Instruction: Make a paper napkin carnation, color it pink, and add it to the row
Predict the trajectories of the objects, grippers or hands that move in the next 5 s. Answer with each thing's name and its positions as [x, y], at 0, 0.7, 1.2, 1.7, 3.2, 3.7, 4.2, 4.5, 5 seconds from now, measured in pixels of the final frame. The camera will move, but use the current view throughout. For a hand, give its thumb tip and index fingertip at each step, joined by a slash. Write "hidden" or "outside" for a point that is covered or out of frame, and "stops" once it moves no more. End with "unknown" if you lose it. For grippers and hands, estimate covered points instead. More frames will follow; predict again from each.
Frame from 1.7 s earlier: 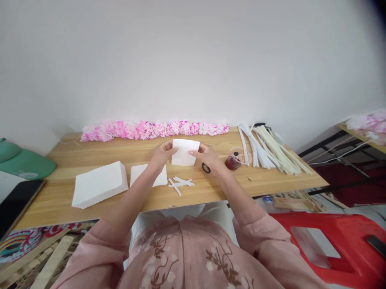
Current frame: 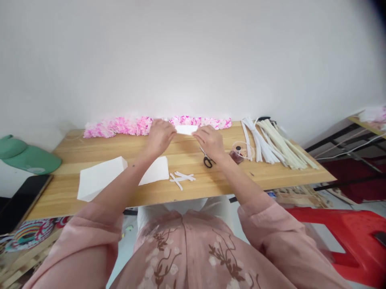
white paper napkin: [186, 130] [180, 141] [174, 139] [174, 139] [174, 139] [175, 139] [175, 140] [176, 139] [179, 144]
left hand: [176, 133]/[176, 137] [167, 145]/[169, 147] [167, 145]/[168, 146] [167, 146]/[168, 147] [167, 146]/[168, 147] [167, 147]/[168, 148] [167, 147]/[167, 147] [168, 147]/[169, 148] [172, 153]/[173, 158]
right hand: [194, 135]/[192, 136] [178, 156]/[172, 155] [175, 158]/[169, 156] [248, 196]/[233, 187] [239, 199]/[236, 198] [180, 163]/[176, 161] [299, 234]/[293, 236] [249, 209]/[247, 208] [188, 156]/[187, 154]

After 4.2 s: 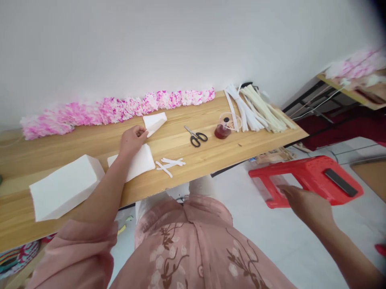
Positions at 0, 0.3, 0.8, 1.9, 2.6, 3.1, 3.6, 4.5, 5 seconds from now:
white paper napkin: [154, 123] [156, 122] [160, 127] stops
left hand: [147, 133]/[147, 133] [148, 133]/[149, 134] [154, 139]/[157, 144] stops
right hand: [282, 190]/[277, 192] [242, 181]/[239, 179] [173, 138]/[171, 137] [173, 136]/[172, 139] [174, 136]/[173, 139] [175, 136]/[171, 134] [174, 136]/[175, 139] [176, 137]/[176, 138] [172, 139]/[175, 137]

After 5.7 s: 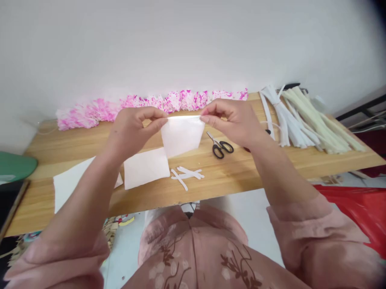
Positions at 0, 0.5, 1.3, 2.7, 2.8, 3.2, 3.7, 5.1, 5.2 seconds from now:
white paper napkin: [183, 135] [185, 150] [186, 151] [185, 149] [185, 149] [187, 148] [187, 149] [185, 151] [184, 151]
left hand: [165, 122]/[165, 124] [170, 137]/[171, 141] [171, 138]/[168, 144] unknown
right hand: [201, 120]/[201, 122] [195, 133]/[194, 135] [195, 134]/[197, 139] [197, 134]/[192, 132] [197, 134]/[192, 130] [198, 133]/[192, 134] [197, 136]/[192, 138] [192, 137]/[191, 138] [190, 139]/[190, 137]

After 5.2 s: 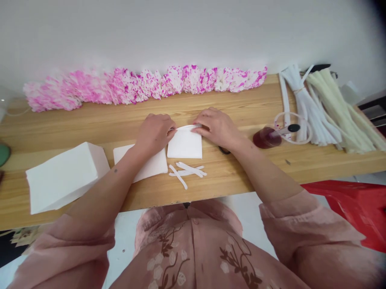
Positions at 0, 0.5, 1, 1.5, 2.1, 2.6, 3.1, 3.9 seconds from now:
left hand: [173, 129]/[173, 133] [172, 132]/[172, 135] [176, 132]/[174, 134] [173, 129]/[171, 134] [172, 130]/[169, 136] [171, 129]/[167, 137] [169, 131]/[167, 140] [169, 129]/[170, 135]
right hand: [192, 130]/[192, 126] [193, 128]/[191, 127] [193, 127]/[193, 128] [194, 126]/[195, 127] [196, 129]/[197, 131] [195, 131]/[199, 134] [197, 129]/[199, 134] [197, 128]/[198, 130]

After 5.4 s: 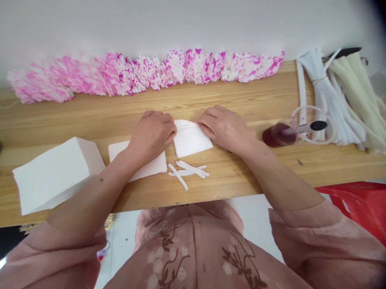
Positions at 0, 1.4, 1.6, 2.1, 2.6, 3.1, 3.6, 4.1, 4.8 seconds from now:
left hand: [173, 129]/[172, 136] [181, 132]/[181, 122] [185, 133]/[183, 123] [182, 129]/[180, 128] [182, 127]/[181, 128] [181, 133]/[179, 129] [174, 129]/[171, 133] [172, 127]/[168, 135] [171, 122]/[173, 127]
right hand: [200, 124]/[198, 126] [198, 125]/[200, 127] [198, 125]/[200, 127] [199, 125]/[200, 128] [193, 131]/[190, 124] [192, 129]/[192, 128] [193, 128]/[194, 129] [194, 127]/[195, 130] [200, 120]/[200, 121]

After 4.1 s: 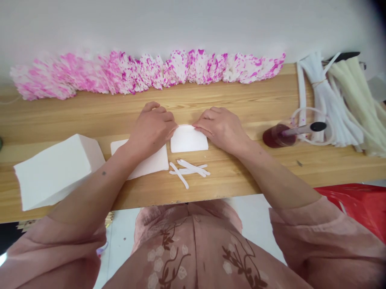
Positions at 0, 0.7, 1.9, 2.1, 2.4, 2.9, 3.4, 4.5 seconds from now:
white paper napkin: [189, 139] [191, 133] [189, 117] [188, 116] [189, 115] [189, 114] [189, 115] [188, 124]
left hand: [174, 126]/[170, 134] [173, 121]/[174, 126] [171, 121]/[173, 127] [172, 120]/[173, 125] [172, 119]/[173, 123] [171, 121]/[173, 129] [175, 123]/[176, 130] unknown
right hand: [195, 127]/[196, 129] [201, 119]/[201, 121] [204, 121]/[201, 122] [203, 119]/[201, 121] [204, 118]/[203, 121] [205, 123]/[201, 126] [206, 123]/[202, 128] [202, 129]/[202, 134]

